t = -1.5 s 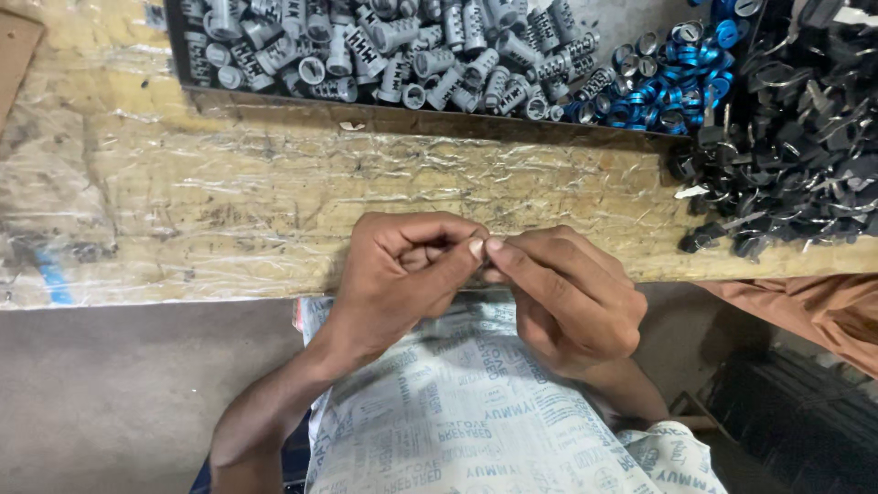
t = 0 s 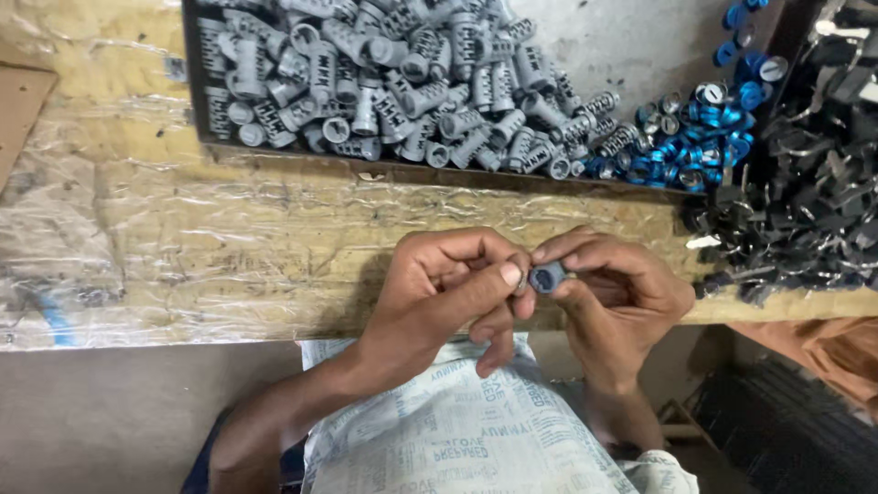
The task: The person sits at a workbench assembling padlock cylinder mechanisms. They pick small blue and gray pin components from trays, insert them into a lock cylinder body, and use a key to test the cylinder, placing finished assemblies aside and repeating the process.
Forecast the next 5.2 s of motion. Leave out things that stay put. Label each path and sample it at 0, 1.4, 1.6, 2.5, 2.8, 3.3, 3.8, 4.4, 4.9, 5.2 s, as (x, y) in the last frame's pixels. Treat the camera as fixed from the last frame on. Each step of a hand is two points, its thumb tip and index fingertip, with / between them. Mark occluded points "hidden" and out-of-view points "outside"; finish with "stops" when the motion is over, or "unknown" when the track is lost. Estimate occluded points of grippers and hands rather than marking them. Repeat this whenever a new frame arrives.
gray lock cylinder: (546, 277) (527, 310) (527, 314) (539, 317) (533, 313) (514, 321) (494, 299) (466, 271) (455, 266) (468, 294)
blue cylinder cap: hidden hidden hidden hidden hidden hidden hidden hidden (647, 56) (485, 290)
left hand: (505, 273)/(518, 292) (516, 298)/(507, 303) (513, 299)/(505, 305) (523, 311)/(509, 314) (522, 310)/(503, 309) (507, 324)/(502, 313) (497, 316)/(486, 293) (457, 267)/(467, 258) (452, 260)/(458, 251) (460, 293)/(461, 285)
right hand: (556, 277)/(570, 261) (539, 307)/(547, 290) (541, 312)/(549, 295) (556, 318)/(562, 298) (548, 326)/(557, 299) (513, 331)/(528, 307) (507, 303)/(526, 291) (717, 53)/(729, 39) (652, 72)/(646, 74) (500, 310)/(514, 288)

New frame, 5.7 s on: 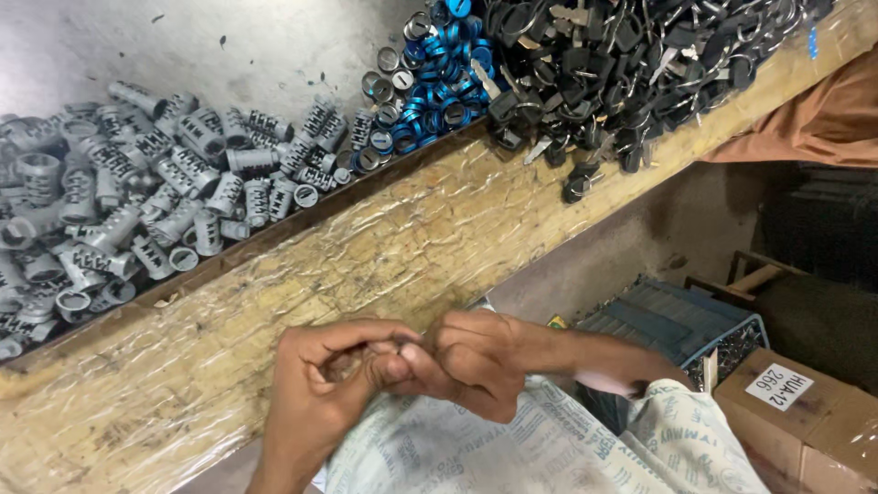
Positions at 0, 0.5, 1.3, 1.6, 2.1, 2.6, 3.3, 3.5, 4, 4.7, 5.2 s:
gray lock cylinder: (353, 320) (357, 320) (358, 319) (352, 335) hidden hidden hidden hidden hidden hidden (344, 290)
blue cylinder cap: (357, 316) (365, 318) (365, 313) (358, 330) (366, 319) (330, 295) hidden hidden hidden hidden (347, 279)
bunch of black-headed keys: hidden hidden (420, 298) (398, 324) (394, 314) (379, 282) (455, 326) (444, 334) (394, 260) (353, 262) (353, 262)
left hand: (406, 358)/(414, 342) (357, 313)/(365, 306) (360, 322)/(382, 309) (360, 331)/(366, 313) (355, 319)/(363, 306) (324, 297)/(332, 284) (414, 294)/(405, 317) (403, 310)/(403, 332) (387, 265)/(368, 295) (321, 292)/(349, 278) (321, 285)/(322, 275)
right hand: (403, 368)/(409, 346) (548, 197)/(588, 154) (422, 292)/(427, 286) (399, 314)/(412, 309) (397, 301)/(399, 297) (376, 276)/(390, 290) (459, 295)/(459, 314) (451, 322)/(452, 331) (409, 140)/(408, 105) (327, 208)/(316, 207) (220, 20)/(190, 10)

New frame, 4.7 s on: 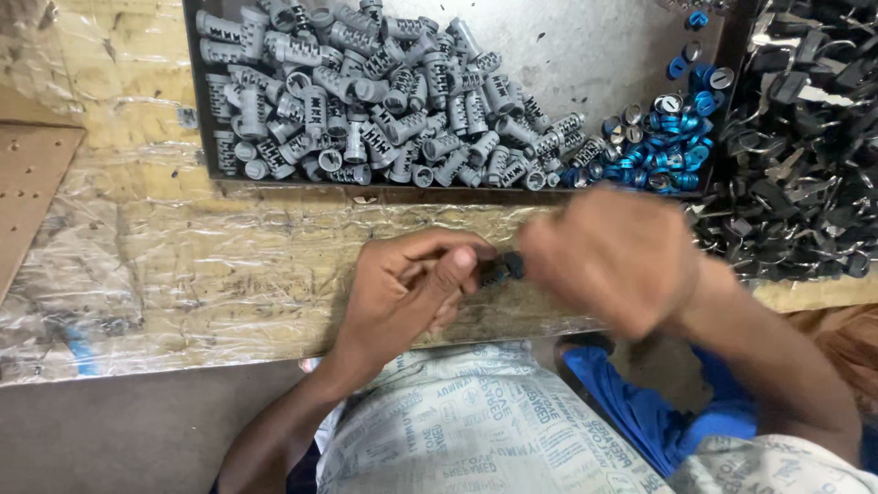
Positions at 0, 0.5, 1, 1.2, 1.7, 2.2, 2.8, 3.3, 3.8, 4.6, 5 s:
small metal lock plate: hidden hidden hidden hidden (527, 303) (525, 298) (504, 274) hidden hidden (434, 293) (404, 289)
left hand: (473, 269)/(492, 270) (463, 262)/(465, 255) (464, 261)/(459, 261) (459, 264)/(458, 269) (510, 304)/(516, 300) (520, 306)/(516, 301) (489, 282)/(484, 277) (461, 257)/(464, 264) (469, 262)/(467, 265) (403, 287)/(416, 302) (370, 265)/(379, 279)
right hand: (544, 210)/(542, 205) (548, 33)/(536, 16) outside (546, 35)/(544, 50) (540, 307)/(537, 294) (536, 301)/(534, 287) (517, 276)/(518, 264) outside outside (465, 328)/(487, 308) (477, 312)/(492, 311)

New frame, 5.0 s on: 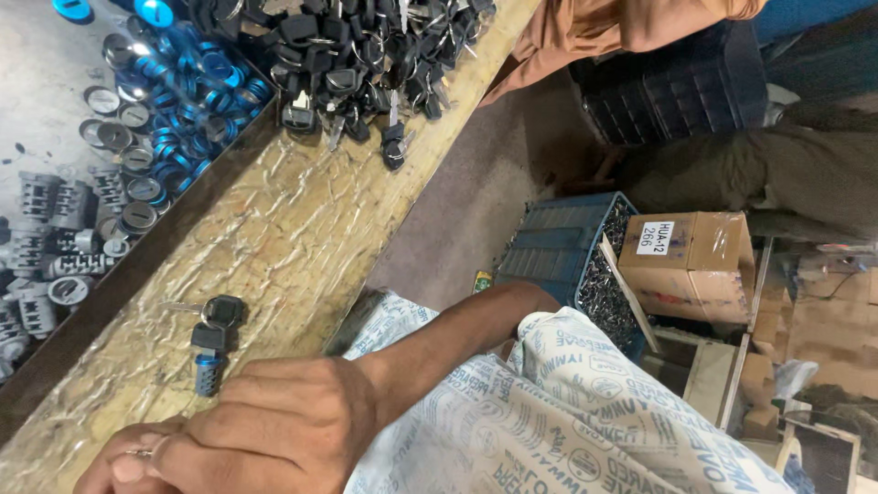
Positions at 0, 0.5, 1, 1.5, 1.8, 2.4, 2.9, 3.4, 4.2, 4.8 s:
gray lock cylinder: hidden hidden hidden outside (35, 209) (250, 338) (222, 366) (166, 388) (174, 374) (306, 394)
blue cylinder cap: hidden hidden hidden hidden hidden hidden hidden outside outside (289, 399)
small metal lock plate: (143, 451) (185, 402) (225, 356) (203, 363) (186, 368) hidden hidden hidden hidden hidden
left hand: (140, 434)/(172, 426) (140, 456)/(165, 454) (216, 372)/(224, 358) (209, 367)/(215, 369) (172, 376)/(200, 368) (199, 388)/(232, 377) (203, 387)/(210, 393) (174, 392)/(157, 383) (177, 375)/(157, 367) (308, 388)/(285, 385)
right hand: (149, 447)/(155, 433) (216, 461)/(143, 473) (227, 343)/(204, 337) outside outside (268, 343)/(227, 320) (255, 358)/(210, 355) (208, 414)/(161, 398) outside (342, 415)/(299, 372)

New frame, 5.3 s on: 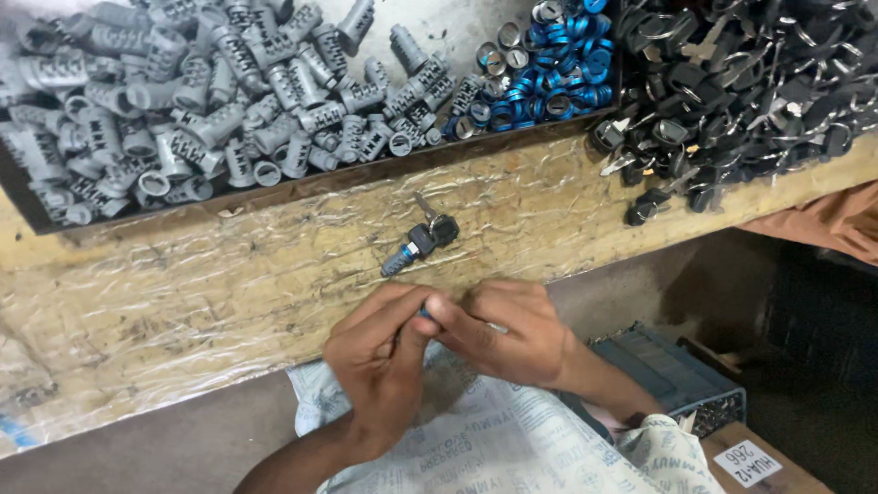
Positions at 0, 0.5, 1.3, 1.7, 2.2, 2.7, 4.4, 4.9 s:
gray lock cylinder: (395, 263) (429, 292) hidden hidden hidden hidden hidden hidden
blue cylinder cap: (409, 251) (429, 294) hidden hidden hidden hidden hidden hidden
bunch of black-headed keys: (432, 233) (439, 274) (431, 321) (434, 292) hidden hidden hidden hidden
gray lock cylinder: (384, 313) (328, 280) hidden hidden hidden hidden hidden hidden
blue cylinder cap: (427, 313) (340, 277) (377, 315) (410, 287) hidden hidden hidden hidden
left hand: (432, 296)/(439, 281) (340, 270)/(342, 254) (356, 309)/(369, 286) (400, 297)/(411, 273) (351, 265)/(368, 258) (370, 246)/(383, 247) (372, 232)/(373, 237) (360, 246)/(374, 245)
right hand: (442, 338)/(442, 307) (450, 284)/(442, 266) (419, 321)/(420, 311) (430, 293)/(426, 282) outside outside unknown

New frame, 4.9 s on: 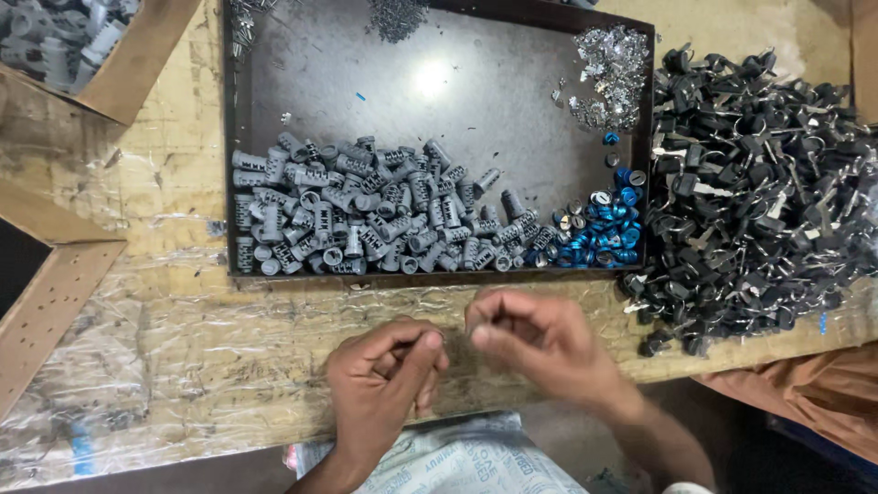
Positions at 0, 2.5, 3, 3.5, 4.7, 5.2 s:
gray lock cylinder: (513, 206) (513, 206) (513, 206) (513, 206) (508, 192) (520, 349)
left hand: (431, 340)/(442, 341) (425, 326)/(429, 333) (414, 328)/(418, 332) (441, 354)/(457, 354) (452, 349)/(457, 352) (470, 355)/(483, 369)

